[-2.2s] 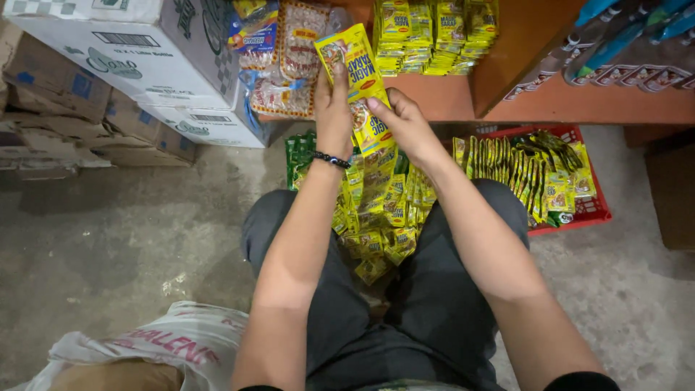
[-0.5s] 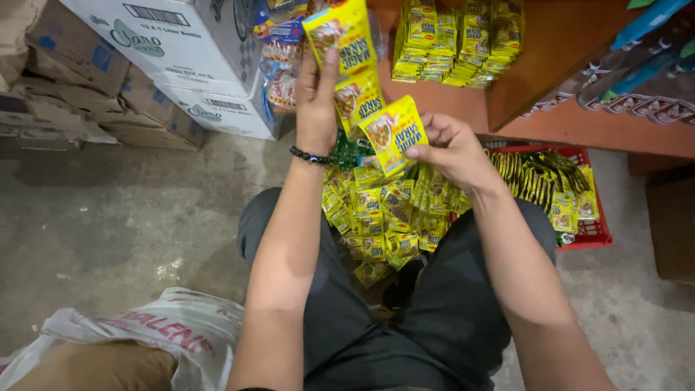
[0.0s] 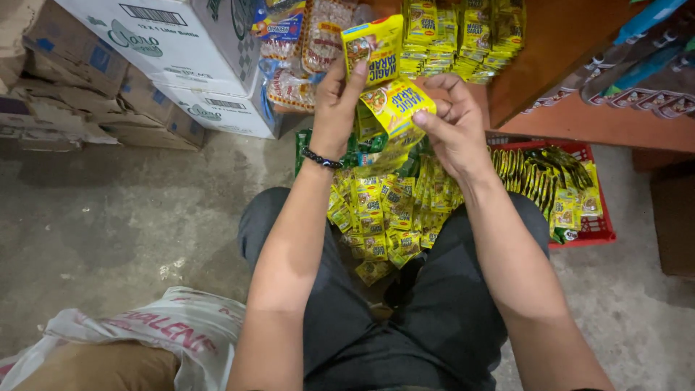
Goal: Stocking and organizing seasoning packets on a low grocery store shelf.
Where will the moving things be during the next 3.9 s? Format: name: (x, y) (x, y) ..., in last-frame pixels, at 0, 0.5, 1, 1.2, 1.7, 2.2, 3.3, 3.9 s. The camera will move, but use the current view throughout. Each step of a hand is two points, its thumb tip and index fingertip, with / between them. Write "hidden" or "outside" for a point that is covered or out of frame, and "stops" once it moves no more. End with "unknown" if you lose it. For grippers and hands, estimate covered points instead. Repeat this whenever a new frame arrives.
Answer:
yellow Magic Sarap seasoning sachet strip: (386, 89) (404, 102) (410, 110) (411, 109) (405, 108) (389, 100) (295, 102) (323, 110)
left hand: (363, 67)/(370, 46) (382, 76)/(393, 62) (391, 90)/(402, 77) (391, 91)/(402, 80) (400, 94)/(396, 79) (379, 86)/(374, 76) (242, 57)/(240, 43) (264, 62)/(254, 43)
right hand: (417, 115)/(428, 82) (429, 105)/(443, 62) (436, 88)/(453, 56) (435, 86)/(454, 60) (426, 81)/(450, 58) (404, 84)/(411, 72) (379, 198)/(367, 188) (436, 186)/(423, 167)

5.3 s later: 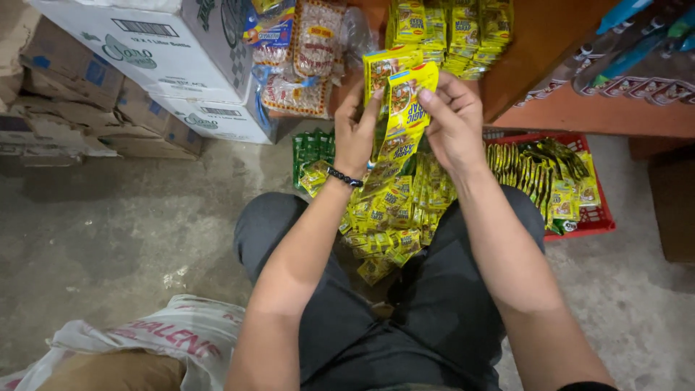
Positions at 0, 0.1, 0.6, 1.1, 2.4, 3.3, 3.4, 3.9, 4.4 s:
yellow Magic Sarap seasoning sachet strip: (400, 103) (403, 103) (406, 109) (395, 107) (313, 89) (358, 96) (366, 95) (387, 100) (402, 101)
left hand: (380, 94)/(381, 74) (380, 95)/(381, 79) (385, 94)/(389, 81) (389, 91)/(380, 77) (274, 66)/(278, 54) (320, 65)/(310, 48) (334, 66)/(322, 45) (360, 77)/(350, 58) (379, 92)/(373, 71)
right hand: (426, 93)/(424, 74) (427, 90)/(430, 71) (428, 76)/(436, 63) (411, 74)/(431, 54) (377, 172)/(366, 156) (427, 169)/(413, 145) (430, 161)/(416, 136) (426, 136)/(413, 108) (432, 99)/(425, 70)

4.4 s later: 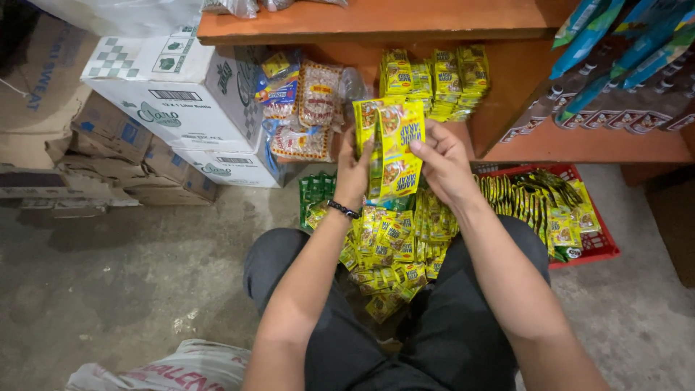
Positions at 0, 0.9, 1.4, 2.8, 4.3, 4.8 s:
yellow Magic Sarap seasoning sachet strip: (391, 147) (388, 152) (380, 154) (405, 159) (422, 106) (410, 112)
left hand: (372, 140)/(366, 124) (365, 142)/(373, 140) (351, 139)/(372, 137) (404, 174)/(396, 169) (419, 125)/(410, 114) (394, 124)/(390, 119)
right hand: (415, 144)/(407, 121) (401, 143)/(411, 113) (392, 145)/(387, 143) (415, 167)/(415, 156) (435, 114)/(441, 105) (425, 116)/(415, 119)

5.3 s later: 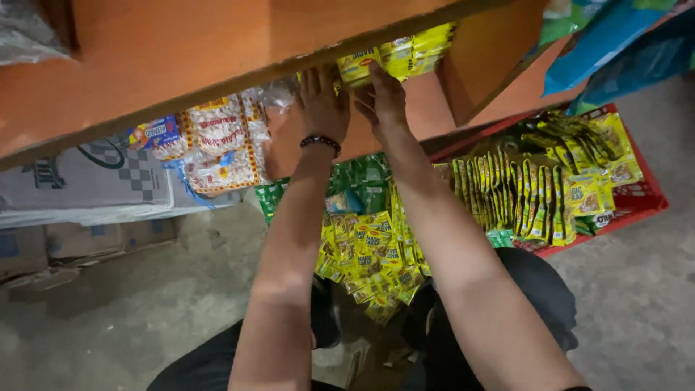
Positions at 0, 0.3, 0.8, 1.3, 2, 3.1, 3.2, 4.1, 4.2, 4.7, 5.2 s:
yellow Magic Sarap seasoning sachet strip: (358, 65) (360, 79) (355, 85) (355, 78) (349, 77) stops
yellow Magic Sarap seasoning sachet strip: hidden hidden hidden hidden hidden (391, 239) (390, 238) (388, 241) (385, 242) (388, 248) (375, 252)
left hand: (345, 91)/(322, 63) (349, 103)/(330, 71) (347, 106)/(339, 78) (344, 106)/(331, 69) (361, 237)/(336, 221) (371, 264)/(360, 255) (372, 261)/(363, 255) (379, 258)/(377, 253) (379, 258)/(376, 254) (379, 258)/(379, 253) (365, 249)/(348, 235)
right hand: (371, 66)/(364, 67) (376, 72)/(371, 75) (379, 84)/(373, 79) (380, 89)/(384, 76) (380, 217)/(377, 217) (400, 289)/(391, 268) (399, 281)/(390, 264) (392, 277)/(388, 267) (391, 279)/(390, 271) (392, 280)/(402, 264) (385, 250)/(386, 227)

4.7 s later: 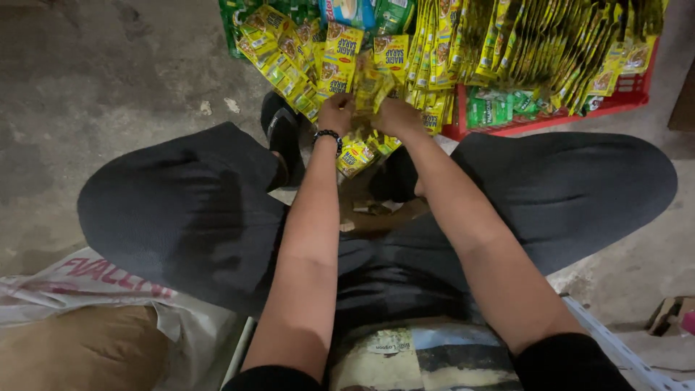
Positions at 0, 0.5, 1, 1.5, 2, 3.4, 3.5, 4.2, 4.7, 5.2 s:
yellow Magic Sarap seasoning sachet strip: (370, 87) (355, 89) (355, 79) (384, 78) (447, 130) outside outside outside outside outside
left hand: (352, 101)/(351, 96) (339, 86)/(320, 64) (339, 62)/(331, 62) (364, 64)/(362, 49) (452, 253)/(450, 233) outside outside outside outside outside
right hand: (367, 124)/(379, 110) (370, 86)/(374, 60) (368, 64)/(371, 58) (415, 19)/(385, 42) (459, 51)/(434, 50) outside outside outside (424, 101)/(402, 43) (492, 131)/(458, 86)

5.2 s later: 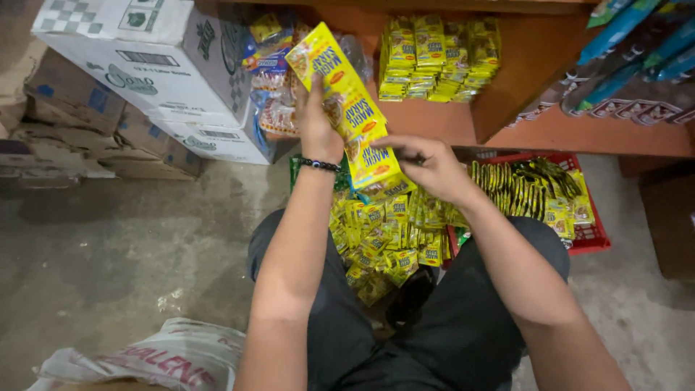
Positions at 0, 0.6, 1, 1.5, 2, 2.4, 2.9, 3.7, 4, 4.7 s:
yellow Magic Sarap seasoning sachet strip: (345, 106) (388, 123) (384, 134) (389, 126) (411, 115) (432, 112) (449, 102) (460, 114) (451, 85) (451, 78)
left hand: (314, 79)/(309, 63) (354, 100)/(382, 92) (372, 116)/(382, 114) (369, 115)/(378, 106) (391, 122)/(400, 112) (422, 111)/(421, 97) (442, 96)/(438, 78) (436, 120)/(433, 106) (432, 104)/(431, 92) (432, 91)/(433, 87)
right hand: (402, 168)/(378, 143) (413, 127)/(410, 126) (398, 120)/(412, 128) (410, 133)/(404, 131) (438, 134)/(434, 129) (449, 135)/(449, 128) (456, 126)/(459, 114) (449, 120)/(452, 119) (441, 102)/(454, 97) (447, 99)/(455, 89)

